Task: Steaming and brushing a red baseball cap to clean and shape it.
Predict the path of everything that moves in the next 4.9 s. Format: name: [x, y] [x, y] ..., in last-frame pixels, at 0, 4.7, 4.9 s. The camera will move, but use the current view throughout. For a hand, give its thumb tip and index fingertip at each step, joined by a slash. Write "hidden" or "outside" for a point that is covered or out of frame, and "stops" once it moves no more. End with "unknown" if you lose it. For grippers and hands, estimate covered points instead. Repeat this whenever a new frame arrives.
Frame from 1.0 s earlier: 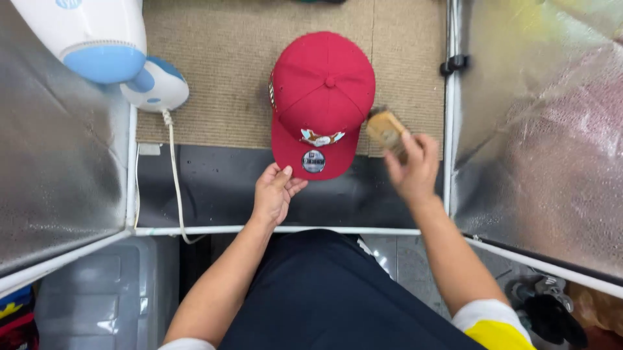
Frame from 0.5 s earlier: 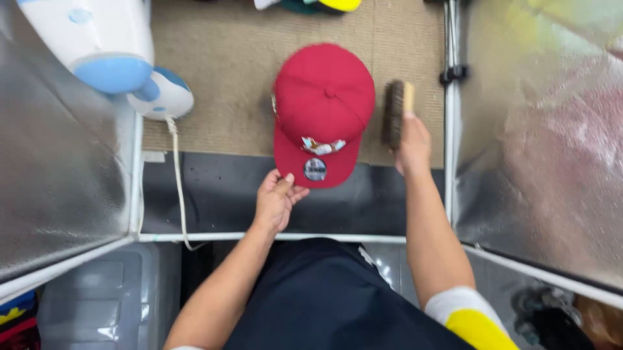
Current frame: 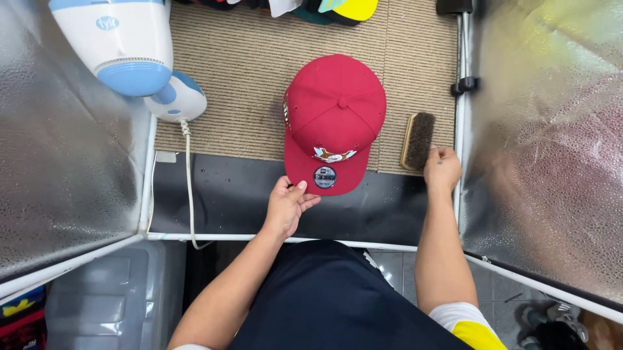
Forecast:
red baseball cap: [334, 122] [337, 103] [338, 104]
wooden bristle brush: [418, 142] [421, 128] [421, 128]
white and blue handheld steamer: [139, 68] [314, 2] [290, 18]
left hand: [304, 180]/[301, 177] [329, 27]/[325, 12] [311, 31]/[293, 23]
right hand: [434, 147]/[433, 154] [331, 132]/[338, 119] [331, 132]/[342, 118]

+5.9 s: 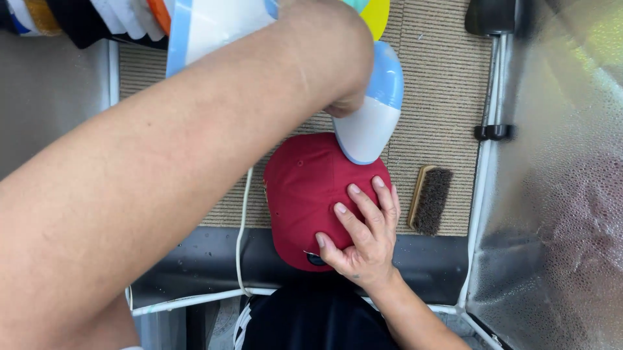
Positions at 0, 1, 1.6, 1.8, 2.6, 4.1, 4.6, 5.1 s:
red baseball cap: [323, 201] [310, 210] [313, 211] [314, 210] [319, 214] [314, 217] [312, 208] [319, 208]
white and blue handheld steamer: [302, 63] [222, 257] [209, 223] [203, 211] [163, 196] [198, 124] [197, 223] [206, 269]
left hand: [331, 105]/[325, 78] [239, 243]/[241, 232] [231, 218]/[233, 203] [228, 212]/[228, 192] [213, 175]/[218, 164] [251, 149]/[237, 117] [219, 226]/[215, 206] [227, 261]/[213, 244]
right hand: [317, 235]/[337, 209] [325, 212]/[336, 166] [327, 211]/[338, 167] [329, 208]/[338, 165] [357, 195]/[365, 155] [362, 212]/[404, 154] [365, 201]/[396, 149] [364, 198]/[397, 152]

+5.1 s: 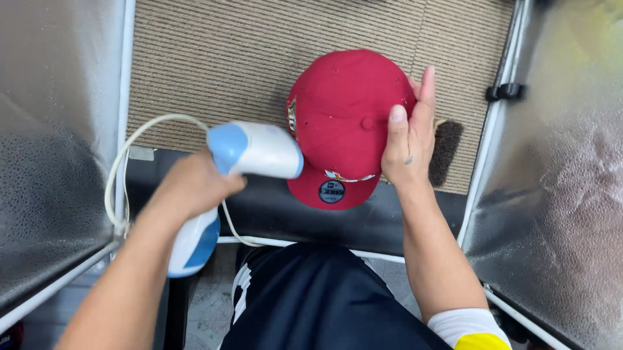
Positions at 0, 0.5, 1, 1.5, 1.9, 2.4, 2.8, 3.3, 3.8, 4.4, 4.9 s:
red baseball cap: [349, 124] [340, 127] [340, 127] [358, 136] [355, 140] [341, 134] [335, 134] [351, 147] [351, 138] [354, 134] [353, 133]
white and blue handheld steamer: [222, 185] [376, 162] [536, 139] [471, 161] [480, 162] [489, 123] [476, 101] [481, 104] [460, 156] [435, 189] [431, 203]
left hand: [247, 175]/[228, 165] [389, 233]/[371, 189] [403, 182]/[400, 144] [359, 181]/[338, 118] [358, 171]/[320, 112] [297, 121]/[280, 106] [285, 120]/[273, 112] [351, 120]/[343, 84] [342, 113]/[339, 79] stops
right hand: [400, 110]/[434, 70] [389, 250]/[407, 196] [502, 163]/[526, 136] [452, 189]/[449, 157] [470, 188]/[481, 112] [448, 134]/[472, 68] [437, 114]/[456, 82] [438, 121]/[456, 99] [439, 170]/[447, 150] [414, 176]/[412, 171] [411, 189]/[405, 181]

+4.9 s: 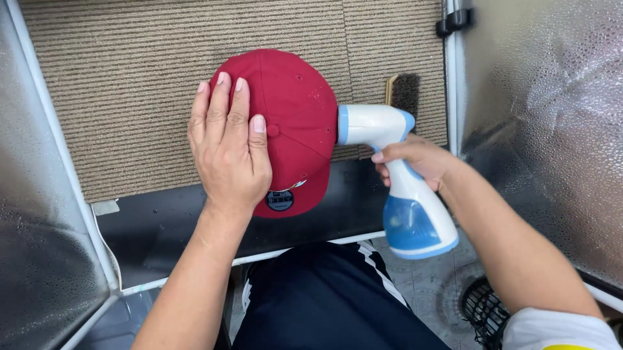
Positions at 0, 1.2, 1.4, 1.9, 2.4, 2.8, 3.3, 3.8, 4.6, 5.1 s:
red baseball cap: [279, 131] [278, 128] [276, 132] [284, 133] [273, 134] [263, 109] [263, 110] [264, 111] [263, 145] [255, 124]
white and blue handheld steamer: [401, 170] [420, 153] [414, 132] [402, 108] [399, 169] [365, 184] [354, 178] [358, 171] [205, 194] [203, 219]
left hand: [255, 119]/[242, 83] [256, 120]/[229, 80] [256, 119]/[224, 81] [256, 115]/[226, 79] [211, 173]/[192, 153] [245, 167]/[247, 166] [246, 170]/[248, 172] [249, 170]/[248, 168] [255, 259]/[230, 214] [210, 250]/[195, 197]
right hand: [375, 162]/[371, 155] [393, 150]/[392, 142] [387, 148]/[390, 105] [365, 116]/[396, 95] [374, 172]/[375, 155] [339, 195]/[365, 168] [341, 192]/[378, 146] [347, 194]/[385, 144] [242, 283]/[220, 225] [274, 55]/[257, 32]

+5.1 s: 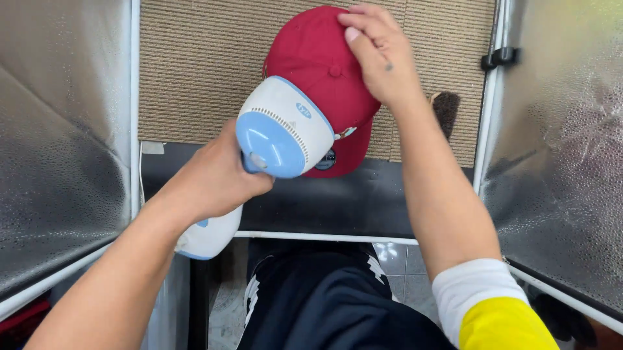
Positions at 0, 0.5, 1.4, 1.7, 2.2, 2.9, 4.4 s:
red baseball cap: [326, 86] [317, 85] [316, 86] [316, 86] [315, 70] [317, 74] [321, 89]
white and blue handheld steamer: [261, 156] [286, 145] [249, 170] [217, 132] [198, 85] outside [113, 43]
left hand: [265, 180]/[256, 138] [309, 149]/[282, 110] [263, 160]/[266, 150] [234, 121]/[236, 127] [221, 85]/[228, 74] [289, 26]/outside [240, 114]/[209, 102]
right hand: [356, 32]/[346, 12] [351, 31]/[338, 15] [354, 33]/[341, 18] [354, 33]/[342, 19] [354, 31]/[343, 16] [323, 77]/outside [370, 53]/[388, 21]

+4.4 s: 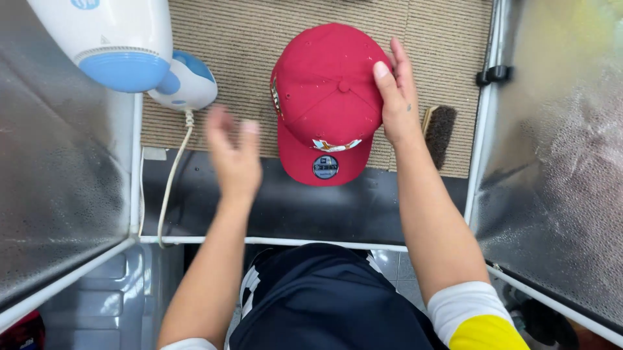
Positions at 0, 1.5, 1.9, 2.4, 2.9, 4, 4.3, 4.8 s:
red baseball cap: [328, 102] [330, 121] [332, 118] [329, 119] [332, 123] stops
wooden bristle brush: [438, 136] [347, 118] [431, 50] [321, 106] [404, 41] [403, 152] [406, 135] [378, 144]
left hand: [247, 124]/[216, 111] [306, 163]/[289, 144] [304, 162]/[288, 145] [303, 161]/[289, 144] [302, 162]/[289, 142] [308, 160]/[290, 140] stops
right hand: [376, 70]/[392, 40] [366, 163]/[367, 143] [426, 102]/[434, 71] [350, 132]/[360, 109] [397, 66]/[397, 38] [390, 169]/[415, 143] [399, 165]/[415, 137] [383, 189]/[390, 155]

